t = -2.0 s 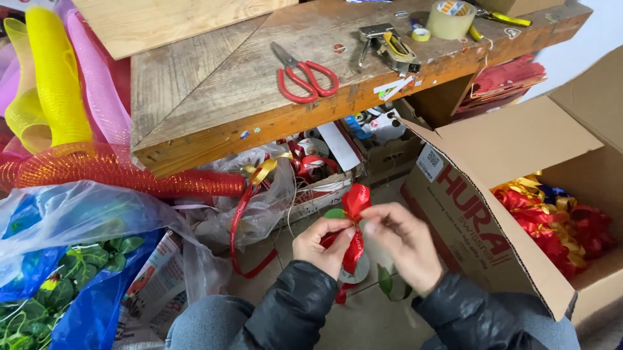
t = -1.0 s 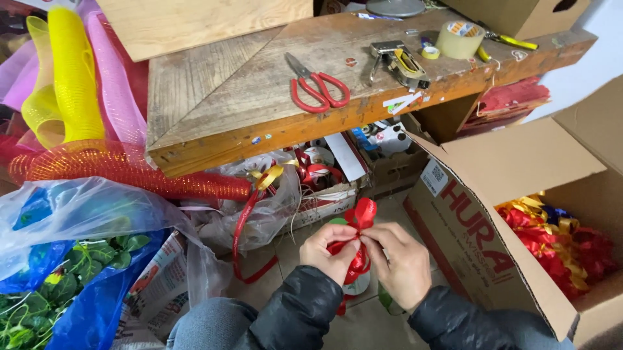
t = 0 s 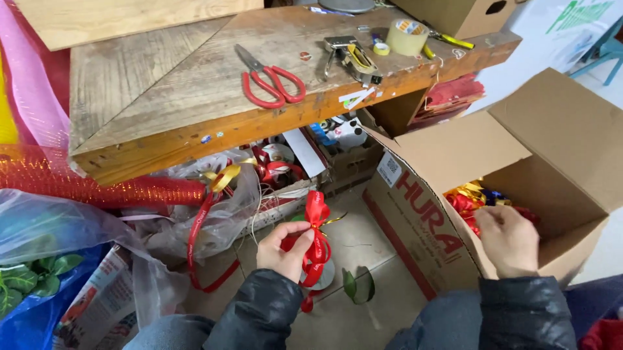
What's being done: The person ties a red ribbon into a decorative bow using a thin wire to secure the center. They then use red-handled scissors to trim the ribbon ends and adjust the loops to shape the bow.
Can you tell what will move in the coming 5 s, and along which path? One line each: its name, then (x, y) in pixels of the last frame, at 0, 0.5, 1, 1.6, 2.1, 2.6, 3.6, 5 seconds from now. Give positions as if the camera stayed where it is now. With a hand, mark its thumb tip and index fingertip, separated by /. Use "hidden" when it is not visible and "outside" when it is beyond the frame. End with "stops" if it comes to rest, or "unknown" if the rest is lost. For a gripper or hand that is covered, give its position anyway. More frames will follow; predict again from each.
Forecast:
red ribbon bow with gold wire tie: (315, 230) (316, 230) (316, 225) (342, 219) (333, 237) (340, 254) (346, 257) (337, 246)
left hand: (309, 234)/(310, 226) (308, 230)/(311, 225) (315, 236)/(310, 221) (337, 246)/(330, 227) (331, 239)/(330, 224) (342, 250)/(334, 248) (355, 263)/(339, 236) (339, 250)/(332, 246)
right hand: (482, 212)/(481, 213) (452, 222)/(450, 226) (330, 253)/(330, 222) (352, 228)/(347, 216) (346, 240)/(337, 222) (349, 233)/(338, 221) (354, 224)/(352, 220) (339, 269)/(330, 231)

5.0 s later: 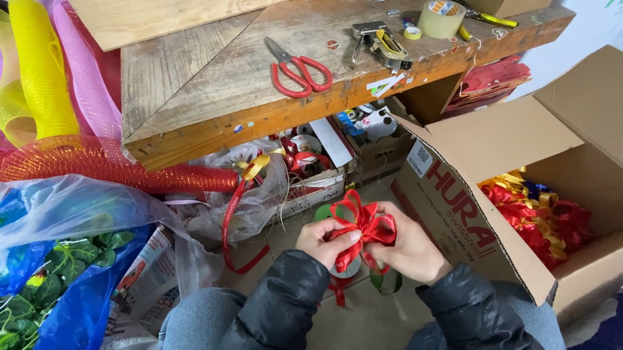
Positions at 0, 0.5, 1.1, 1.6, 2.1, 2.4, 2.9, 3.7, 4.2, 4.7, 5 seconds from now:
red ribbon bow with gold wire tie: (361, 231) (363, 231) (362, 227) (367, 229) (361, 235) (369, 243) (365, 243) (364, 221) (352, 226) (358, 226) (361, 220)
left hand: (363, 236)/(357, 231) (367, 231)/(359, 228) (360, 234)/(356, 224) (361, 229)/(359, 223) (365, 237)/(360, 226) (379, 247)/(368, 232) (362, 242)/(353, 237) (342, 212)/(343, 214) (334, 217)/(328, 208) (322, 218)/(320, 207) (358, 231)/(341, 215)
right hand: (362, 253)/(354, 216) (367, 224)/(366, 211) (363, 237)/(365, 216) (378, 216)/(374, 213) (381, 221)/(378, 190) (385, 218)/(374, 191) (382, 220)/(375, 214) (382, 209)/(380, 203) (376, 216)/(373, 209) (385, 208)/(379, 208) (385, 211)/(378, 205)

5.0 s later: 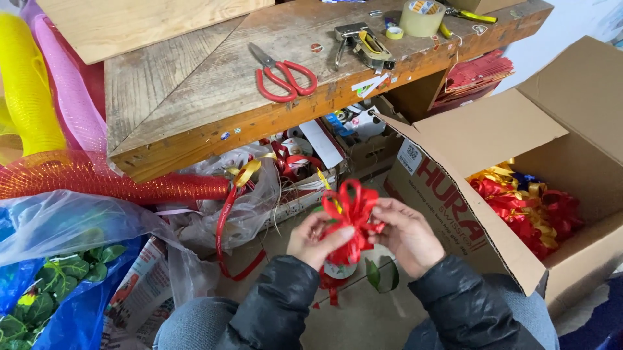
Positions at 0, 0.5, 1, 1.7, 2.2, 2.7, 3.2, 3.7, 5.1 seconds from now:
red ribbon bow with gold wire tie: (351, 220) (342, 220) (351, 213) (374, 208) (339, 223) (269, 181) (264, 198) (275, 180) (284, 180)
red-handled scissors: (281, 75) (281, 75) (281, 75) (281, 75) (281, 75) (270, 73) (287, 86) (354, 239) (345, 253)
left hand: (348, 231)/(332, 216) (346, 222)/(334, 211) (352, 238)/(338, 218) (347, 246)/(339, 226) (317, 220)/(320, 207) (278, 198)/(280, 182) (277, 197)/(267, 168) (294, 206)/(285, 164) (307, 215)/(296, 169)
right hand: (374, 210)/(367, 204) (382, 214)/(378, 188) (369, 212)/(369, 204) (404, 196)/(402, 186) (395, 186)/(396, 177) (310, 83)/(310, 78) (301, 105)/(308, 96) (367, 253)/(343, 233) (347, 263)/(325, 248)

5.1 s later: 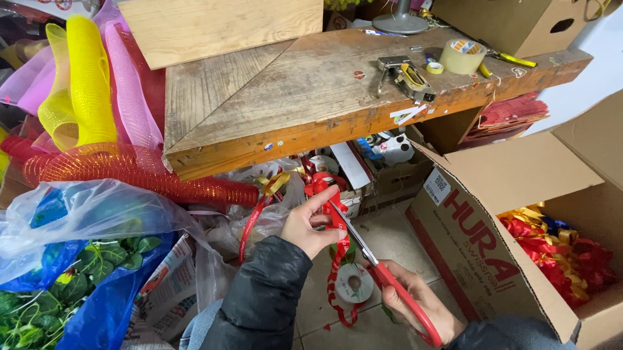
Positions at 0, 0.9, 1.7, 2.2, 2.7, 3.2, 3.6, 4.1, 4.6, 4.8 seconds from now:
red ribbon bow with gold wire tie: (325, 196) (316, 190) (326, 194) (326, 194) (322, 189) (297, 190) (320, 210) (325, 210) (511, 184) (553, 231)
red-handled scissors: (385, 275) (381, 275) (387, 265) (389, 265) (389, 268) (408, 240) (339, 110) (329, 108) stops
left hand: (344, 233)/(337, 187) (325, 202)/(309, 171) (346, 215)/(328, 179) (347, 217)/(332, 179) (347, 218)/(331, 179) (309, 199)/(308, 185) (288, 188)/(302, 191) (266, 180)/(295, 190) (286, 191)/(304, 191) (291, 188)/(312, 192)
right hand: (382, 286)/(357, 268) (398, 270)/(355, 263) (403, 259)/(358, 246) (398, 260)/(360, 249) (396, 259)/(359, 258) (398, 240)/(394, 248) (335, 121)/(351, 107) (321, 160)/(329, 124) (531, 178)/(543, 164) outside

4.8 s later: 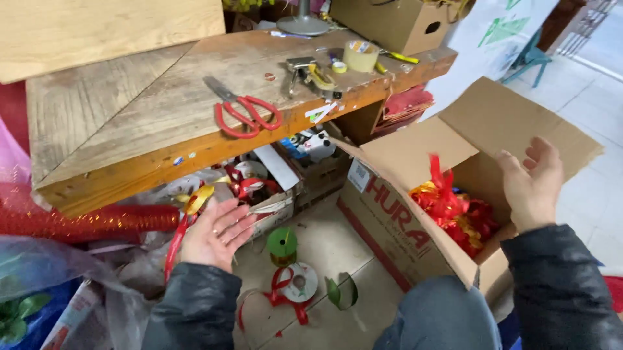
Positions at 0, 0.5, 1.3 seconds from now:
left hand: (210, 202)/(235, 202) (211, 201)/(230, 199) (225, 198)/(238, 197)
right hand: (496, 149)/(525, 139) (297, 261)/(296, 259) (299, 295)/(302, 290)

